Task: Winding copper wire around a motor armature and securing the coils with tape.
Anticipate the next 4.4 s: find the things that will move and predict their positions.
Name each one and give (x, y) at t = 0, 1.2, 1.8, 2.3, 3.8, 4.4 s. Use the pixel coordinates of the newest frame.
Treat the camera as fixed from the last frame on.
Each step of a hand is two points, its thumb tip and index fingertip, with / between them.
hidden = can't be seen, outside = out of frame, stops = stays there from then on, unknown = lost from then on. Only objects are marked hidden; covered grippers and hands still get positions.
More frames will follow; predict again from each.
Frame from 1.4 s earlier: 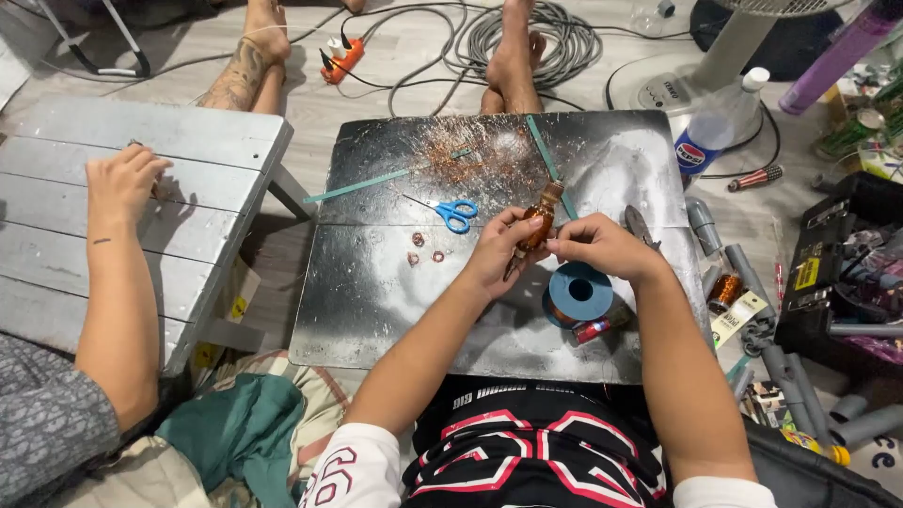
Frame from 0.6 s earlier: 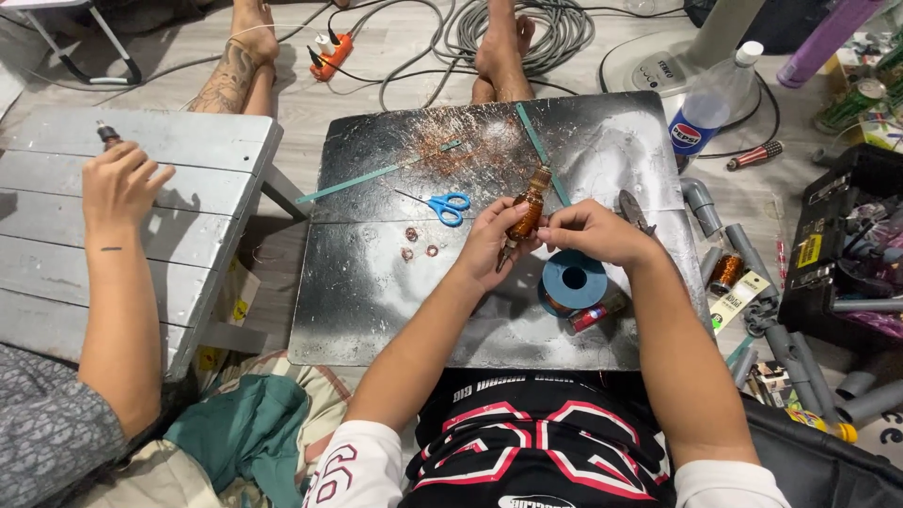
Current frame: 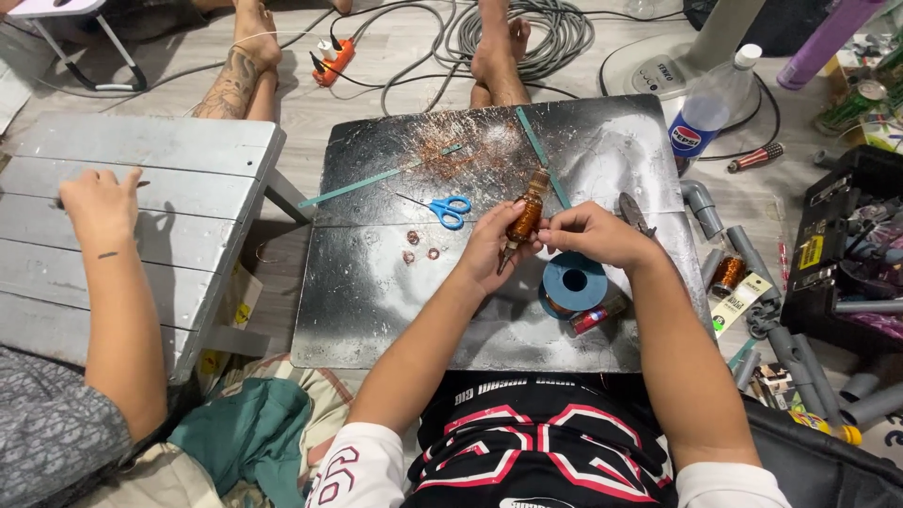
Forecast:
copper-wound motor armature: (526, 219) (524, 217) (527, 220) (524, 228) (519, 214) (521, 186)
left hand: (519, 201)/(523, 208) (512, 197)/(528, 206) (513, 199)/(532, 209) (523, 214)/(535, 222) (536, 219)/(533, 189) (535, 189)/(527, 190)
right hand: (542, 238)/(552, 254) (545, 239)/(558, 256) (533, 243)/(564, 258) (536, 243)/(569, 260) (544, 233)/(581, 250) (546, 186)/(566, 216)

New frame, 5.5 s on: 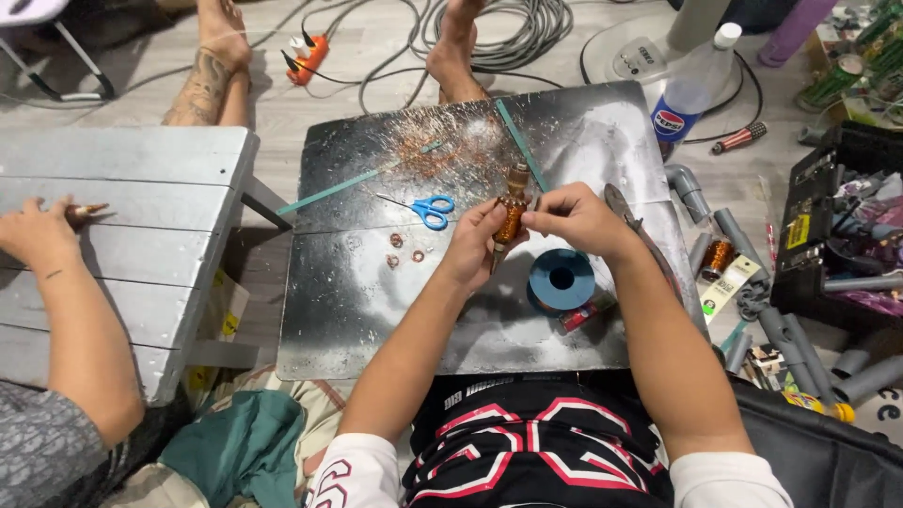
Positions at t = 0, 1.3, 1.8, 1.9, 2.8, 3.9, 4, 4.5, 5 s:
copper-wound motor armature: (509, 216) (489, 205) (492, 213) (495, 214) (501, 212) (518, 220) stops
left hand: (501, 205)/(513, 201) (459, 179)/(508, 178) (478, 187)/(486, 199) (478, 187)/(495, 197) (503, 201)/(503, 193) (516, 211)/(525, 202) (517, 207)/(530, 200) (504, 191)/(525, 193) (517, 203)/(524, 204)
right hand: (523, 220)/(541, 238) (525, 207)/(537, 228) (527, 210)/(535, 231) (529, 209)/(534, 230) (541, 220)/(542, 227) (537, 220)/(555, 243) (541, 214)/(561, 239) (548, 212)/(561, 233) (544, 215)/(555, 234)

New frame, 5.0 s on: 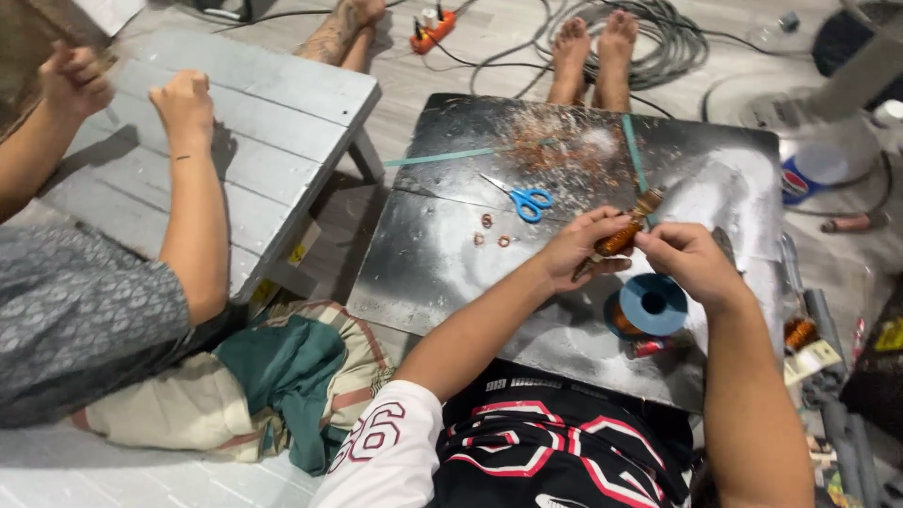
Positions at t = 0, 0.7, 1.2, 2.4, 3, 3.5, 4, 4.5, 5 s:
copper-wound motor armature: (621, 234) (617, 236) (616, 236) (622, 240) (623, 252) (621, 251) (617, 247) stops
left hand: (622, 220)/(627, 224) (613, 214)/(616, 225) (619, 223)/(621, 225) (618, 227)/(631, 231) (618, 242)/(629, 243) (615, 232)/(625, 238) (610, 222)/(625, 241) stops
right hand: (644, 240)/(650, 262) (631, 234)/(650, 264) (632, 237)/(648, 266) (648, 248)/(647, 265) (646, 267)/(645, 278) (638, 263)/(637, 275) (640, 257)/(645, 279) (630, 251)/(641, 279) (636, 249)/(649, 276)

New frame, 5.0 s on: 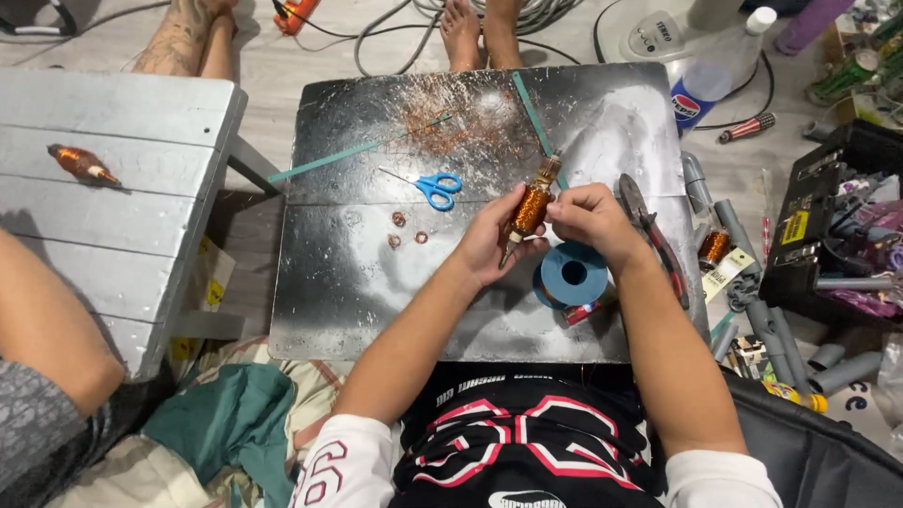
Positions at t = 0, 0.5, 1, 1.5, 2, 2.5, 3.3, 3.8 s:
left hand: (519, 183)/(537, 200) (521, 180)/(543, 199) (516, 180)/(533, 198) (511, 180)/(532, 195) (521, 189)/(533, 193) (522, 189)/(533, 187) (513, 180)/(521, 191) (510, 171)/(524, 181)
right hand: (551, 208)/(569, 232) (550, 208)/(567, 234) (547, 207)/(560, 232) (546, 211)/(557, 235) (543, 206)/(556, 231) (549, 205)/(562, 230) (540, 205)/(565, 234) (539, 195)/(568, 226)

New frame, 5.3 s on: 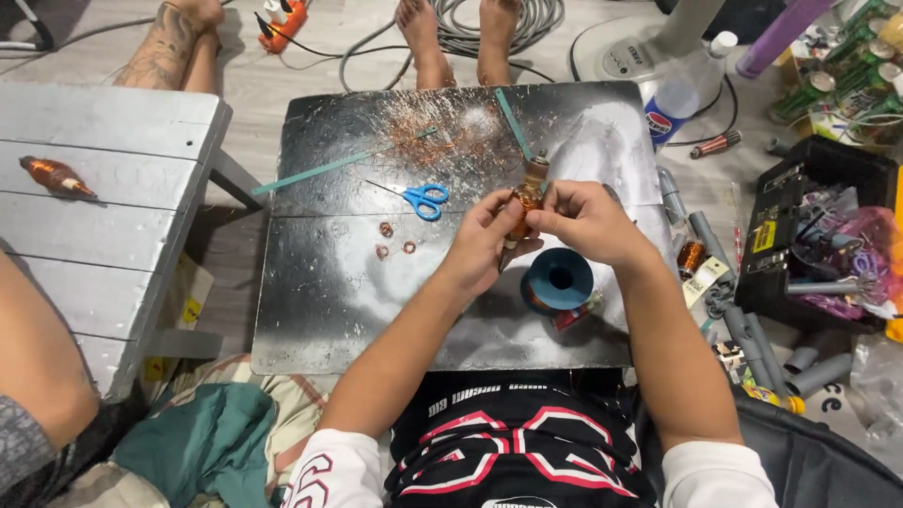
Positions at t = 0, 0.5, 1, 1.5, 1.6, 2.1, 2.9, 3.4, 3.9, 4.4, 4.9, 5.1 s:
left hand: (516, 200)/(525, 200) (507, 191)/(529, 191) (523, 201)/(524, 199) (513, 197)/(526, 197) (518, 201)/(525, 196) (516, 205)/(525, 199) (519, 204)/(528, 203) (515, 200)/(529, 201) (510, 202)/(525, 195) (503, 186)/(510, 188) (504, 183)/(495, 206) (507, 190)/(499, 211)
right hand: (526, 216)/(545, 226) (534, 213)/(548, 227) (529, 215)/(544, 231) (529, 216)/(548, 236) (527, 217)/(544, 236) (535, 210)/(544, 230) (535, 216)/(547, 233) (534, 223)/(548, 236) (534, 227)/(545, 239) (531, 219)/(540, 234) (524, 219)/(523, 193) (522, 222)/(538, 225)

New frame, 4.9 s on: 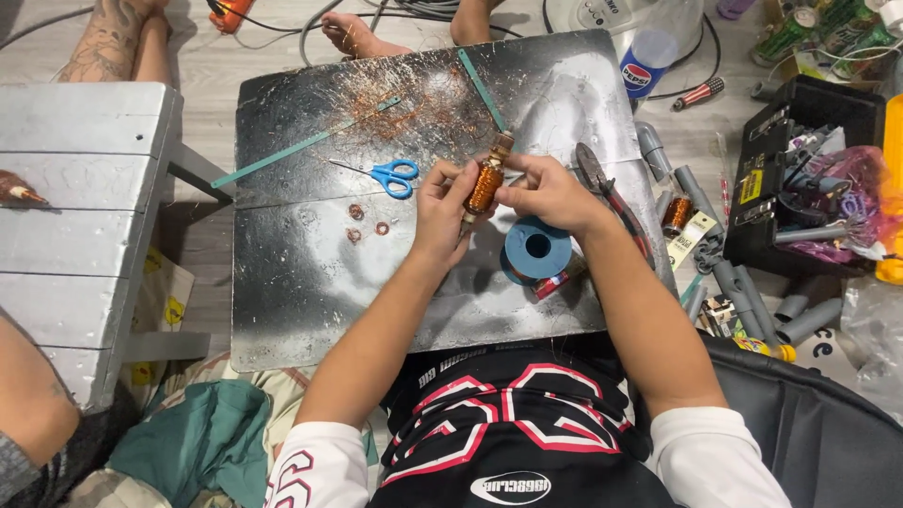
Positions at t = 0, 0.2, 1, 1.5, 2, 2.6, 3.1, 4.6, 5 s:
copper-wound motor armature: (484, 186) (485, 190) (493, 176) (494, 181) (545, 139) (541, 136) (518, 158) (493, 171) (485, 172)
left hand: (469, 158)/(462, 183) (473, 165)/(468, 187) (485, 169)/(481, 162) (483, 166)/(480, 167) (418, 152)/(424, 149) (397, 158)/(406, 159) (517, 200)/(510, 153) (474, 172)/(486, 143) (471, 167)/(486, 151)
right hand: (492, 193)/(491, 166) (490, 196)/(506, 198) (496, 181)/(500, 192) (500, 178)/(523, 219) (566, 135)/(579, 176) (560, 128)/(578, 180) (531, 149)/(542, 180) (523, 181)/(516, 187) (528, 171)/(517, 180)

